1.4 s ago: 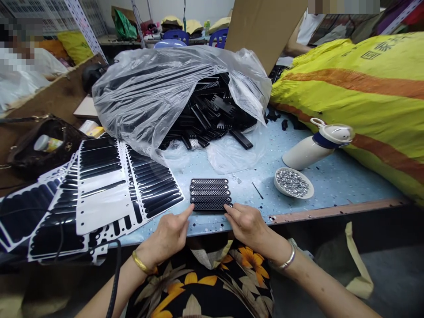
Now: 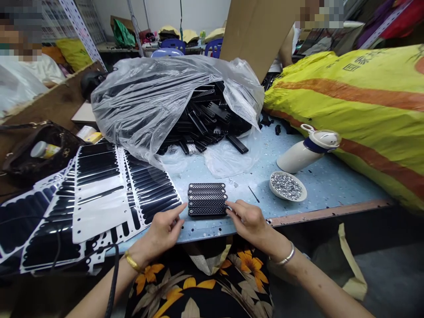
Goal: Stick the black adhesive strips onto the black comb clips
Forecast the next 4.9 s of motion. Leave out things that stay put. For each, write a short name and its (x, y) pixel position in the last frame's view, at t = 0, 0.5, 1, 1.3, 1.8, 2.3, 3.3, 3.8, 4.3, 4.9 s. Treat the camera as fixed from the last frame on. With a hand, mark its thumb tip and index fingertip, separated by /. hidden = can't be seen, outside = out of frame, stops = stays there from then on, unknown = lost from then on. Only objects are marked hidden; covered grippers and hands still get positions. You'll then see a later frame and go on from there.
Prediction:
white sheet of black adhesive strips: (99, 193) (99, 193) (99, 193) (99, 193) (99, 193) (106, 185) (145, 221) (149, 212) (146, 209) (142, 210)
black adhesive strip: hidden hidden hidden hidden (91, 194) (102, 192) (120, 251) (133, 235) (150, 229) (186, 237)
left hand: (180, 219)/(188, 203) (185, 215)/(191, 196) (190, 190)/(185, 177) (193, 191)/(190, 180) (167, 232)/(171, 214) (109, 209)/(93, 192) (123, 259)/(129, 252) (130, 242)/(137, 242) (121, 229)/(121, 221) (139, 230)/(141, 224)
right hand: (231, 209)/(222, 204) (233, 207)/(223, 202) (229, 188)/(221, 186) (229, 190)/(220, 189) (210, 214)/(203, 210) (152, 241)/(140, 247) (158, 242)/(149, 243) (131, 253)/(139, 249) (168, 220)/(163, 225) (215, 238)/(211, 232)

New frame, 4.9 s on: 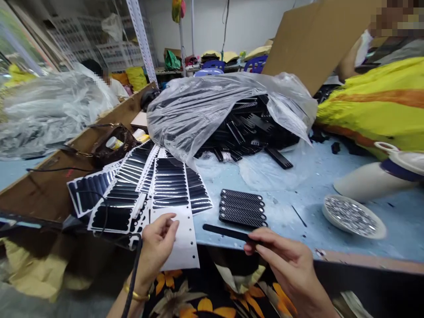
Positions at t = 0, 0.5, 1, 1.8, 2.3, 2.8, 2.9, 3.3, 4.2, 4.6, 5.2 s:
black comb clip: (243, 220) (243, 220) (243, 220) (241, 233) (238, 230) (236, 229) stops
black adhesive strip: (229, 233) (246, 242) (239, 235) (243, 227) (237, 223) (235, 223) stops
left hand: (176, 220)/(176, 217) (230, 228)/(220, 236) (230, 224)/(221, 233) (221, 225)/(223, 224) stops
right hand: (255, 247)/(250, 240) (274, 248)/(269, 234) (255, 246)/(246, 242) (268, 238)/(261, 234) (259, 233)/(251, 228) (256, 233)/(247, 228) (256, 232)/(247, 229) (256, 234)/(249, 231) (256, 234)/(250, 232) stops

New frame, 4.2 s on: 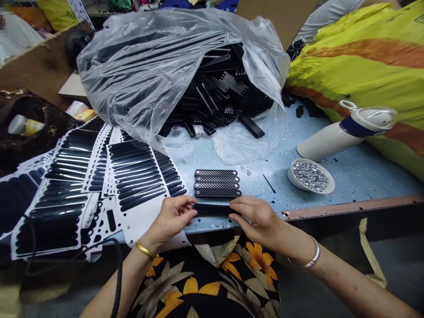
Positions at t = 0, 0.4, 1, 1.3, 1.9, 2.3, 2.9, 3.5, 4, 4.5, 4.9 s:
left hand: (196, 211)/(200, 205) (196, 211)/(200, 206) (198, 211)/(199, 205) (197, 205)/(199, 206) (198, 205)/(198, 207) (199, 204)/(198, 208) (199, 204)/(198, 208) (200, 204)/(199, 208) (199, 205)/(198, 208) (221, 237)/(238, 218) (120, 220)/(118, 213)
right hand: (233, 212)/(227, 211) (233, 211)/(227, 213) (231, 211)/(226, 213) (233, 210)/(228, 216) (231, 211)/(228, 210) (232, 211)/(228, 210) (232, 214)/(227, 209) (236, 214)/(229, 206) (237, 204)/(238, 216) (236, 203)/(236, 213) (247, 206)/(243, 210)

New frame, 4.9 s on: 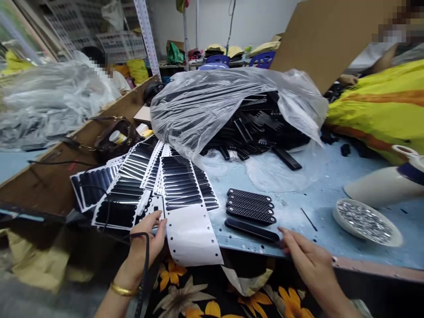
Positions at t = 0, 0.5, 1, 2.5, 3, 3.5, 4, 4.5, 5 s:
white sheet of black adhesive strips: (185, 207) (192, 210) (192, 216) (190, 206) stops
black adhesive strip: (184, 204) (184, 204) (185, 208) (249, 221) (264, 214) (288, 216) (257, 212) (255, 214) (253, 213)
left hand: (166, 217)/(164, 211) (176, 215)/(172, 208) (179, 217)/(179, 220) (226, 207)/(218, 215) (244, 206)/(237, 213) (233, 215)/(230, 223) (230, 213)/(231, 212) stops
right hand: (285, 233)/(280, 240) (201, 240)/(196, 232) (196, 226)/(193, 227) (278, 236)/(268, 226) (269, 222)/(262, 222) (301, 226)/(295, 225) (278, 223)/(273, 223) (275, 223)/(268, 218) (272, 223)/(266, 220)

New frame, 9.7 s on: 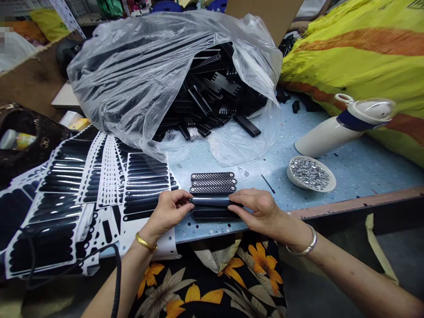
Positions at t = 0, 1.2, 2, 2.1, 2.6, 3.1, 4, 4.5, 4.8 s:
right hand: (230, 204)/(226, 204) (228, 205)/(227, 208) (229, 204)/(225, 205) (228, 204)/(225, 205) (227, 202)/(222, 201) (228, 203)/(222, 199) (236, 205)/(235, 193) (231, 205)/(230, 196) (244, 197)/(243, 194)

